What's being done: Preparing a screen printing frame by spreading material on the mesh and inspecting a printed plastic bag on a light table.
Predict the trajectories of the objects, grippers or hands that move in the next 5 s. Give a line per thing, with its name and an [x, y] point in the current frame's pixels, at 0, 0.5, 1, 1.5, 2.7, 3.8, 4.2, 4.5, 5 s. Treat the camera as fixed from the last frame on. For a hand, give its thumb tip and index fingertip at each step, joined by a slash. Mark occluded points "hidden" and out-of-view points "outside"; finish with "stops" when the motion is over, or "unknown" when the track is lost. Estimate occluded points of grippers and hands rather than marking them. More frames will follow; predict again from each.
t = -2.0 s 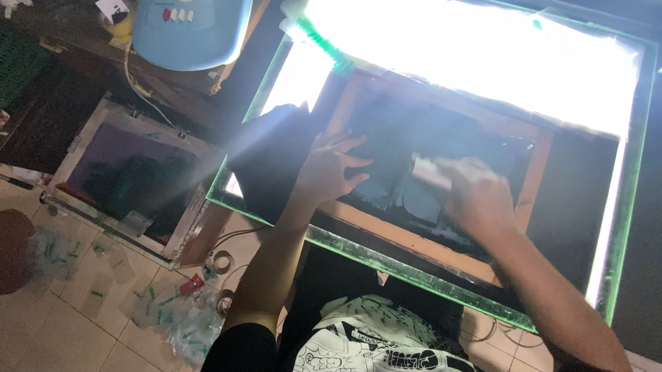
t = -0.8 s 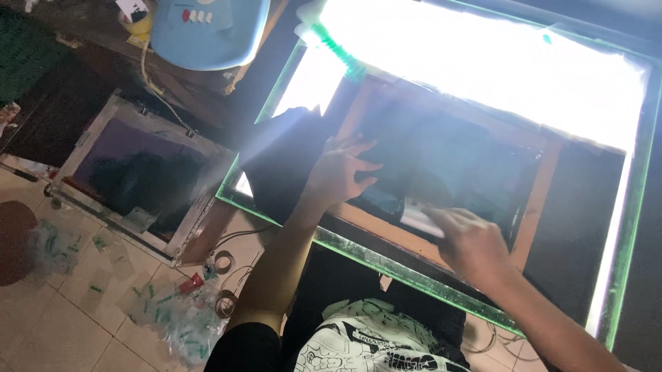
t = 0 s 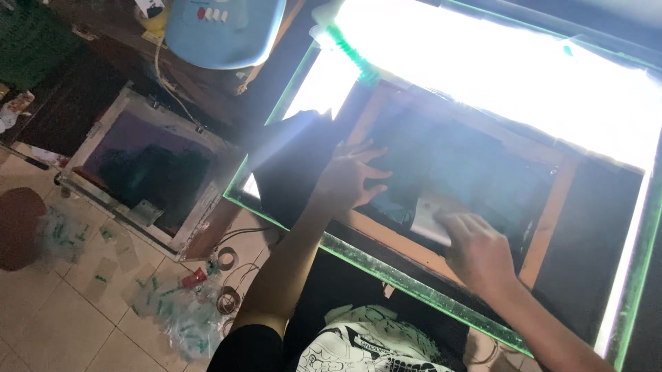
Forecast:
squeegee with metal handle: [434, 217] [448, 203] [455, 183] [443, 231] [442, 227] [432, 240] [433, 243] [549, 241] [575, 263]
right hand: [452, 245]/[443, 225] [473, 213]/[457, 204] [465, 200]/[457, 176] [459, 246]/[445, 227] [452, 255]/[444, 226] [445, 268]/[434, 241] [445, 265]/[434, 244] [536, 249]/[558, 246] [587, 289]/[594, 282]

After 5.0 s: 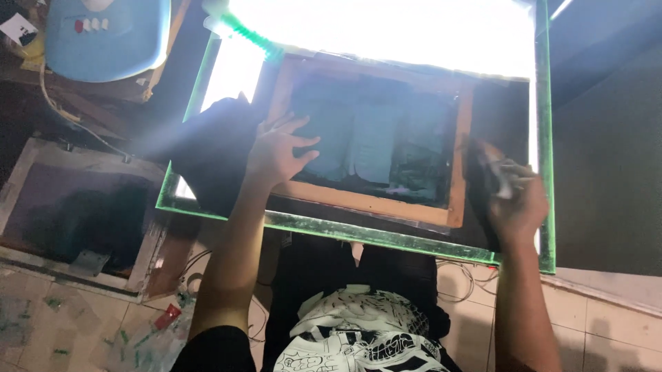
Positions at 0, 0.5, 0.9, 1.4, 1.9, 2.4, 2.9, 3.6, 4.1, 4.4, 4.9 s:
wooden screen printing frame with green ink: [370, 139] [366, 138] [371, 140] [370, 136] [367, 112] [401, 98] [408, 100] [378, 94] [355, 130] [360, 134] [360, 134]
clear plastic bag with green logo: hidden hidden hidden hidden hidden [316, 174] [322, 148] [321, 228] [264, 270] [288, 200] [318, 120]
left hand: [316, 151]/[320, 142] [316, 150]/[319, 139] [311, 152]/[313, 135] [280, 130]/[275, 98] [263, 82]/[258, 87] [344, 155]/[335, 127] [319, 105]/[310, 105] [285, 191]/[280, 197] [223, 257]/[217, 256] [222, 153]/[250, 171] [253, 68]/[243, 55]
right hand: [508, 190]/[509, 181] [491, 198]/[488, 168] [473, 209]/[471, 171] [364, 214]/[372, 194] [369, 204]/[389, 199] [412, 208]/[427, 190] [415, 207]/[433, 190] [385, 194]/[402, 175] [352, 209]/[362, 187] [375, 207]/[363, 166] [362, 153]/[359, 163]

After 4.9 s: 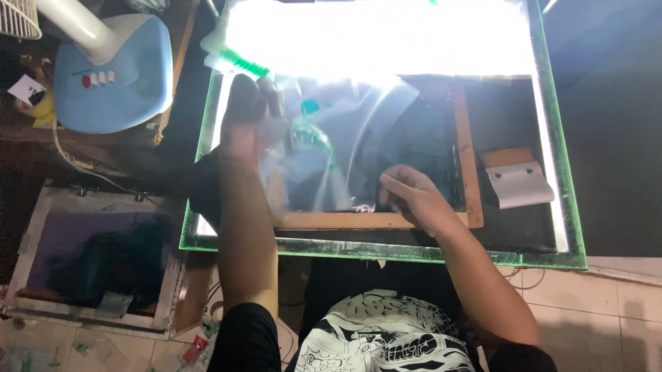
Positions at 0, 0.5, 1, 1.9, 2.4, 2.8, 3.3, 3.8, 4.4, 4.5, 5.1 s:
clear plastic bag with green logo: [331, 145] [362, 141] [384, 152] [394, 149] [390, 152] [395, 159] [390, 164] [387, 159] [390, 165] [387, 169] [387, 173]
left hand: [261, 102]/[250, 90] [330, 139]/[325, 109] [336, 135]/[338, 86] [334, 123]/[336, 107] [337, 128]/[343, 89] [338, 116]/[345, 94] [340, 130]/[348, 96] [331, 134]/[336, 78] [329, 122]/[329, 88] [334, 122]/[334, 84] [342, 133]/[347, 98]
right hand: [382, 174]/[378, 184] [421, 113]/[443, 88] [429, 129]/[437, 103] [452, 140]/[456, 101] [445, 135]/[479, 78] [432, 144]/[450, 92] [426, 149]/[441, 96] [422, 143]/[443, 95] [424, 155]/[448, 91] [418, 162]/[430, 104] [448, 122]/[454, 104]

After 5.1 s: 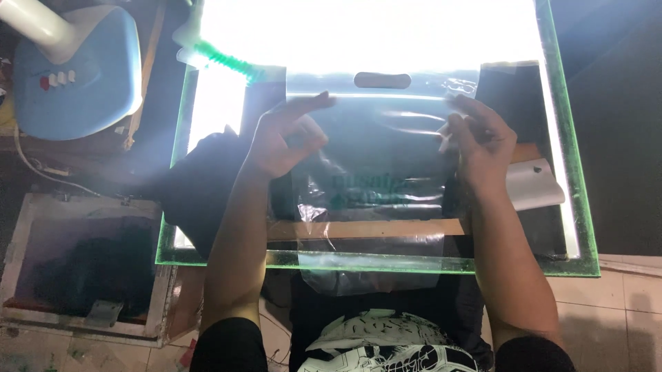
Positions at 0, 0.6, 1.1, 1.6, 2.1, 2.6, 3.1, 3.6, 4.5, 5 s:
clear plastic bag with green logo: [376, 181] [379, 180] [380, 179] [380, 152] [383, 149] [383, 145] [377, 142] [375, 140] stops
left hand: [324, 136]/[328, 96] [309, 109]/[295, 84] [307, 108]/[315, 118] [287, 91]/[250, 65] [321, 113]/[328, 110] [329, 132]/[311, 112] [317, 126]/[327, 114] [323, 128]/[329, 97] [319, 125]/[306, 68] [325, 126]/[313, 76]
right hand: [446, 120]/[452, 98] [454, 114]/[481, 111] [456, 117]/[488, 116] [421, 133]/[421, 136] [416, 135]/[434, 84] [420, 128]/[454, 72] [437, 128]/[461, 80] [430, 127]/[434, 89] [425, 123]/[445, 87] [431, 129]/[442, 102]

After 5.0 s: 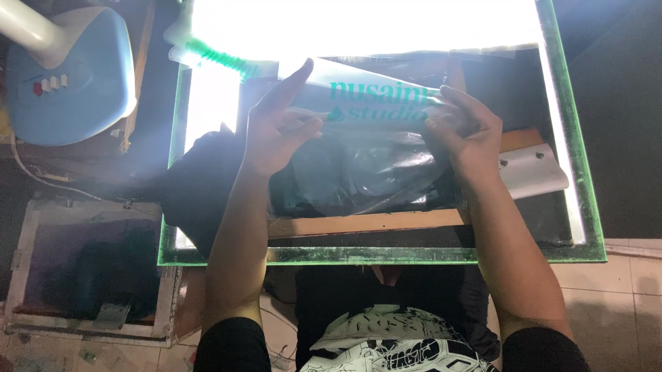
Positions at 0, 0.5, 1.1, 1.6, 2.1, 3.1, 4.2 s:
clear plastic bag with green logo: [370, 129] [374, 133] [372, 134] [372, 134] [379, 132] [370, 108] hidden
left hand: [320, 120]/[306, 69] [327, 123]/[309, 77] [326, 122]/[311, 74] [327, 122]/[314, 77] [328, 121]/[316, 70] [291, 92]/[289, 92] [300, 96]/[309, 97]
right hand: [428, 119]/[439, 90] [427, 119]/[441, 94] [426, 118]/[442, 91] [432, 112]/[442, 90] [428, 119]/[448, 72] [431, 108]/[420, 53] [409, 31]/[443, 1]

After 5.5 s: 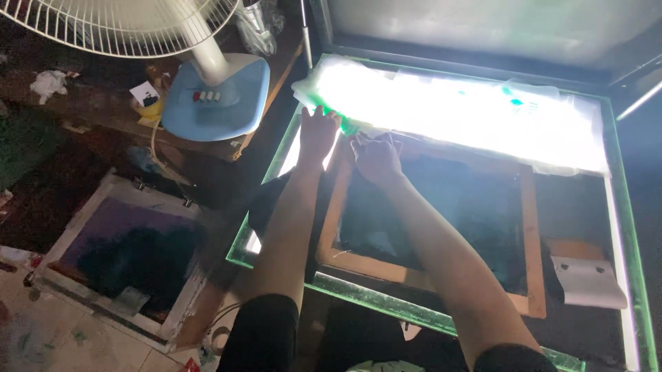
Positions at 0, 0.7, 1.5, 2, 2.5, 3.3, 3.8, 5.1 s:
black cloth: [265, 207] [265, 207] [265, 207] [298, 206] [303, 181] [360, 141] [442, 175] [484, 199]
left hand: [331, 123]/[333, 126] [337, 137]/[342, 119] [361, 173]/[358, 151] [304, 176]/[296, 180] [287, 117]/[285, 106] [310, 170]/[324, 178] [397, 174]/[389, 153] [436, 206]/[417, 192]
right hand: [352, 143]/[356, 136] [374, 167]/[369, 140] [443, 256]/[430, 238] [456, 270]/[448, 255] [407, 247]/[407, 211] [367, 149]/[368, 150] [530, 160]/[530, 139] [561, 163]/[535, 173]

